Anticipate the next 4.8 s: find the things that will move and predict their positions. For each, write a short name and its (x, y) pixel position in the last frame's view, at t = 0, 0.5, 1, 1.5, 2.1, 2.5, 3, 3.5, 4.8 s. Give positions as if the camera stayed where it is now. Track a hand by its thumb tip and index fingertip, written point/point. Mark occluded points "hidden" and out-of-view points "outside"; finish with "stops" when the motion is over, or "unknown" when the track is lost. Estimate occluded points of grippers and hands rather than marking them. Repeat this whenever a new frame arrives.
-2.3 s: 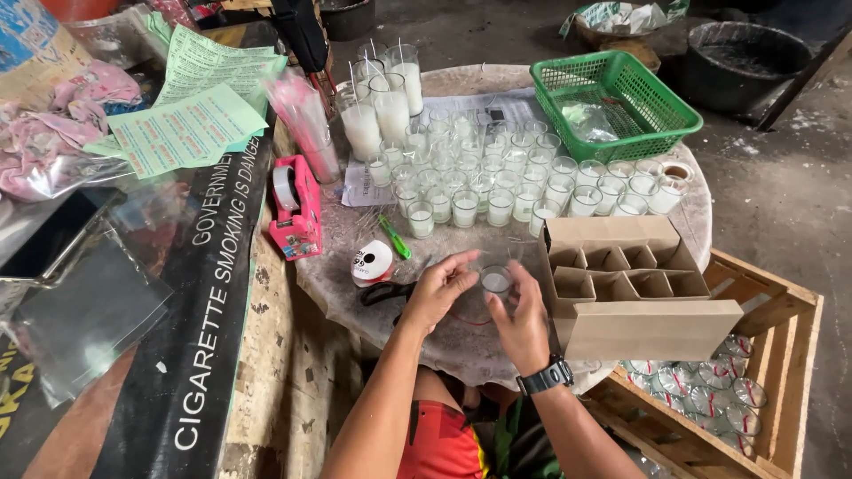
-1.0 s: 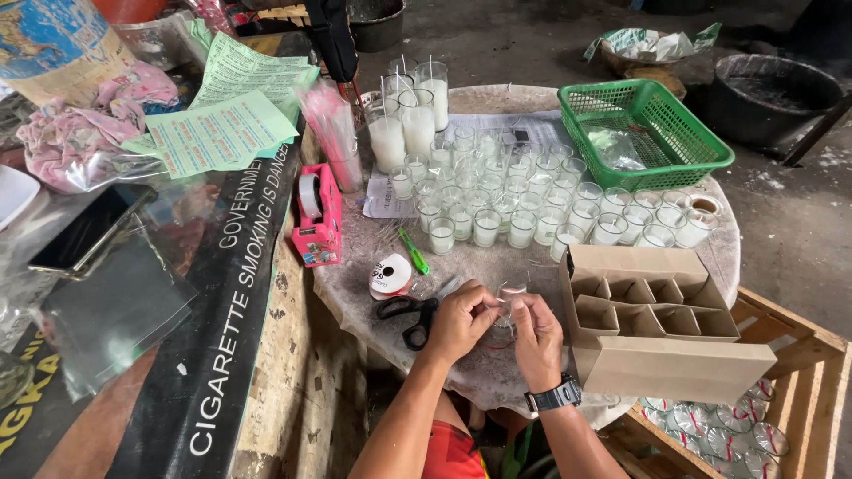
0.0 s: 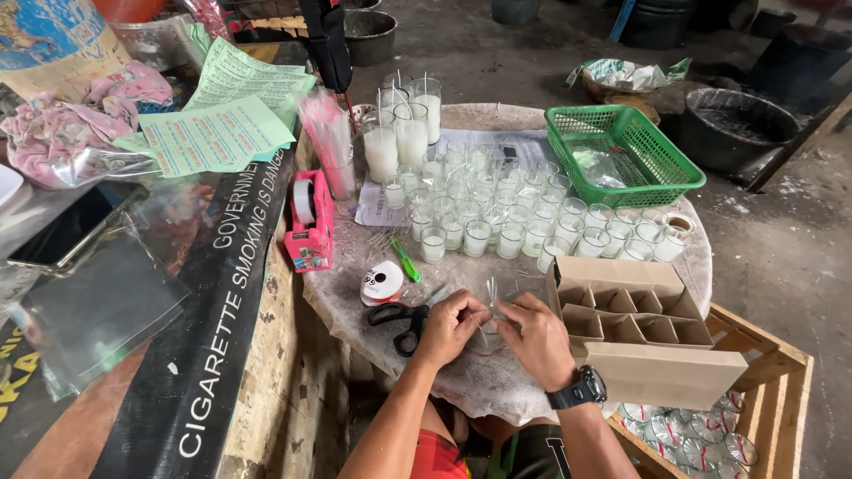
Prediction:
small glass candle in clear plastic wrap: (487, 330) (491, 330) (490, 334) (485, 337) (477, 338) (507, 344) (527, 366) (514, 367) (508, 381)
left hand: (491, 312)/(486, 314) (489, 318)/(487, 315) (483, 325)/(481, 316) (480, 325)/(484, 320) (477, 319)/(481, 318) (438, 291)/(448, 294) (499, 368)/(500, 366) (500, 326)/(486, 329) (507, 328)/(487, 325)
right hand: (495, 323)/(496, 305) (504, 310)/(494, 311) (505, 316)/(496, 317) (494, 319)/(490, 317) (487, 321)/(484, 317) (513, 335)/(507, 335) (537, 355)/(522, 352) (524, 366)/(509, 366) (546, 364)/(536, 379)

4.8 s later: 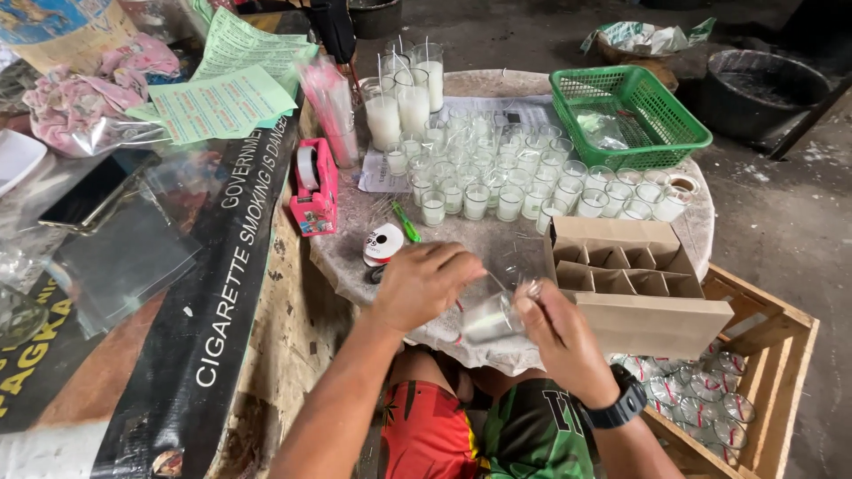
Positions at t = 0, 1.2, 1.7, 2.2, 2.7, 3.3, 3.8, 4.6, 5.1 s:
small glass candle in clear plastic wrap: (490, 319) (482, 291) (482, 289) (473, 290) (475, 295) stops
left hand: (490, 272)/(471, 270) (459, 289)/(466, 297) (468, 310)/(470, 314) (466, 295)/(465, 306) (415, 269)/(408, 255) (472, 291)/(469, 290) (483, 275)/(479, 273) (479, 276)/(479, 273) (476, 281)/(476, 280)
right hand: (525, 303)/(517, 318) (497, 268)/(492, 276) (484, 279)/(490, 276) (487, 286)/(474, 277) (481, 286)/(478, 286) (482, 280)/(483, 287) (492, 286)/(491, 286) stops

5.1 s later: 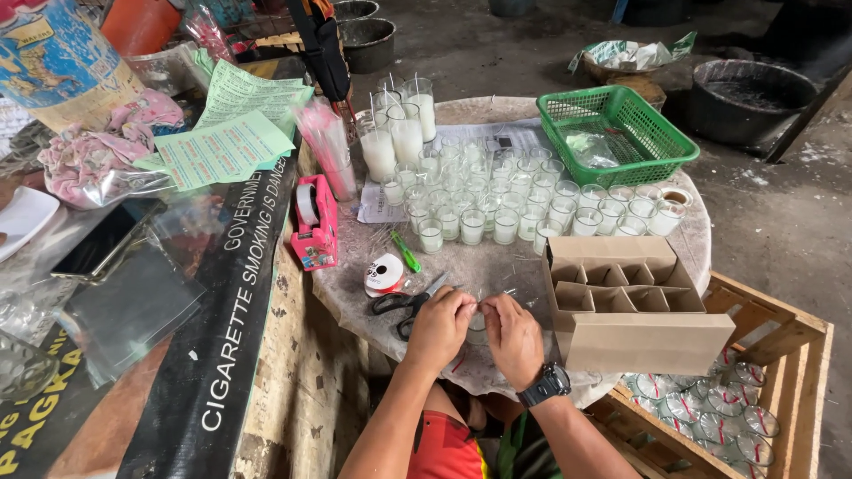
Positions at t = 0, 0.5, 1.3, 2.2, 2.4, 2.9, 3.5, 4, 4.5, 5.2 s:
left hand: (472, 307)/(472, 306) (474, 298)/(477, 309) (451, 295)/(442, 298) (446, 254)/(454, 274) (450, 254)/(456, 272) (485, 275)/(470, 281) (487, 280)/(467, 283) (480, 280)/(469, 286) (428, 280)/(433, 292) (458, 296)/(459, 298)
right hand: (488, 311)/(484, 310) (484, 320)/(482, 308) (504, 337)/(505, 339) (508, 366)/(493, 355) (515, 362)/(499, 352) (518, 362)/(503, 359) (523, 332)/(516, 313) (474, 324)/(475, 327) (473, 329)/(472, 330) (478, 309)/(481, 310)

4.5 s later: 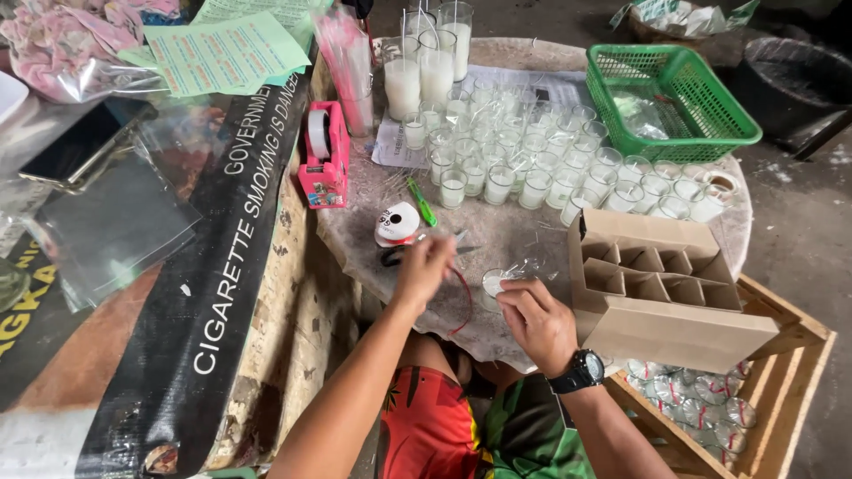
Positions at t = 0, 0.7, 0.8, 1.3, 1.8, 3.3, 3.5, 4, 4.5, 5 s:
small glass candle in clear plastic wrap: (497, 285) (497, 289) (500, 289) (506, 294) (511, 295) (517, 302) (518, 290) (518, 290) (508, 291) (513, 280)
black-handled scissors: (423, 257) (423, 257) (423, 257) (423, 257) (423, 257) (423, 257) (423, 257) (438, 268) (451, 307) (493, 343)
left hand: (453, 239)/(456, 253) (489, 263)/(489, 265) (486, 277)/(491, 279) (507, 271)/(505, 275) (508, 273)/(503, 272) (502, 262)/(491, 267) (478, 246)/(466, 236) (416, 282)/(418, 268) (452, 336)/(460, 315) (489, 371)/(496, 365)
right hand: (501, 300)/(499, 301) (507, 279)/(510, 280) (507, 272)/(511, 280) (510, 280)/(510, 276) (521, 280)/(517, 280) (532, 321)/(524, 334) (520, 309)/(531, 302) (521, 292)/(525, 271) (496, 258)/(502, 260) (550, 268)/(531, 264)

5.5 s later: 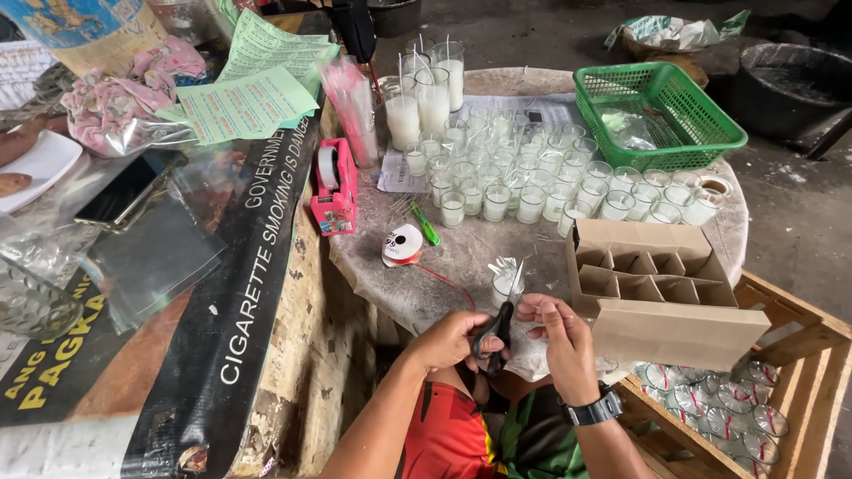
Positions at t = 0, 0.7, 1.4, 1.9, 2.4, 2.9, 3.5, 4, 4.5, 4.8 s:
black-handled scissors: (503, 317) (419, 333) (434, 280) stops
left hand: (505, 343)/(506, 344) (379, 346)/(389, 350) (504, 274)/(511, 252) (476, 263)/(473, 266) (491, 263)/(492, 260) (489, 269)/(492, 264) (476, 279)/(464, 262) (501, 295)/(501, 292) (501, 293)/(503, 289) (500, 289)/(499, 277)
right hand: (548, 304)/(525, 299) (474, 339)/(479, 342) (519, 270)/(515, 262) (502, 293)/(514, 265) (497, 294)/(528, 253) (526, 272)/(518, 269) (517, 289)/(518, 290) (536, 279)/(533, 273) (511, 275)/(512, 273) (523, 287)/(522, 286)

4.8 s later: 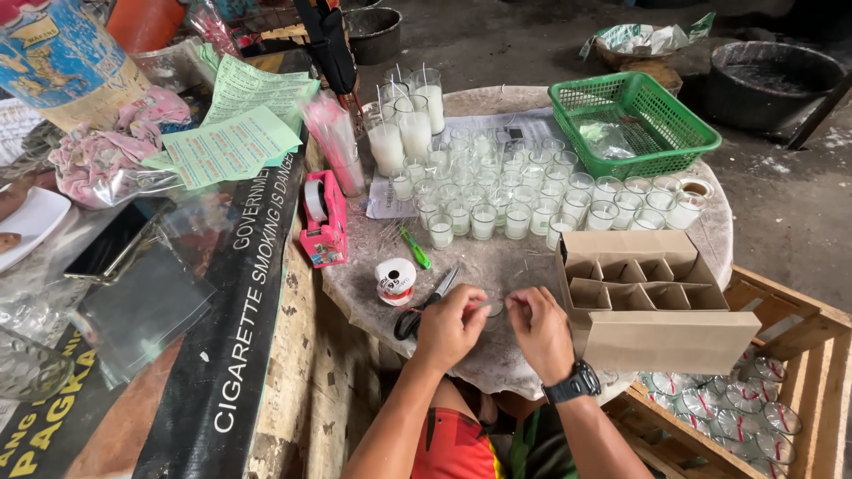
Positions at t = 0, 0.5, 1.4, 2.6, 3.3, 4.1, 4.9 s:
left hand: (489, 309)/(487, 298) (502, 318)/(498, 317) (494, 286)/(487, 284) (478, 302)/(474, 304) (463, 327)/(461, 328) (475, 300)/(470, 300) (492, 343)/(474, 353)
right hand: (513, 305)/(512, 304) (517, 298)/(514, 283) (502, 300)/(502, 298) (503, 293)/(500, 297) (495, 294)/(489, 283) (484, 304)/(481, 299) (473, 294)/(474, 294)

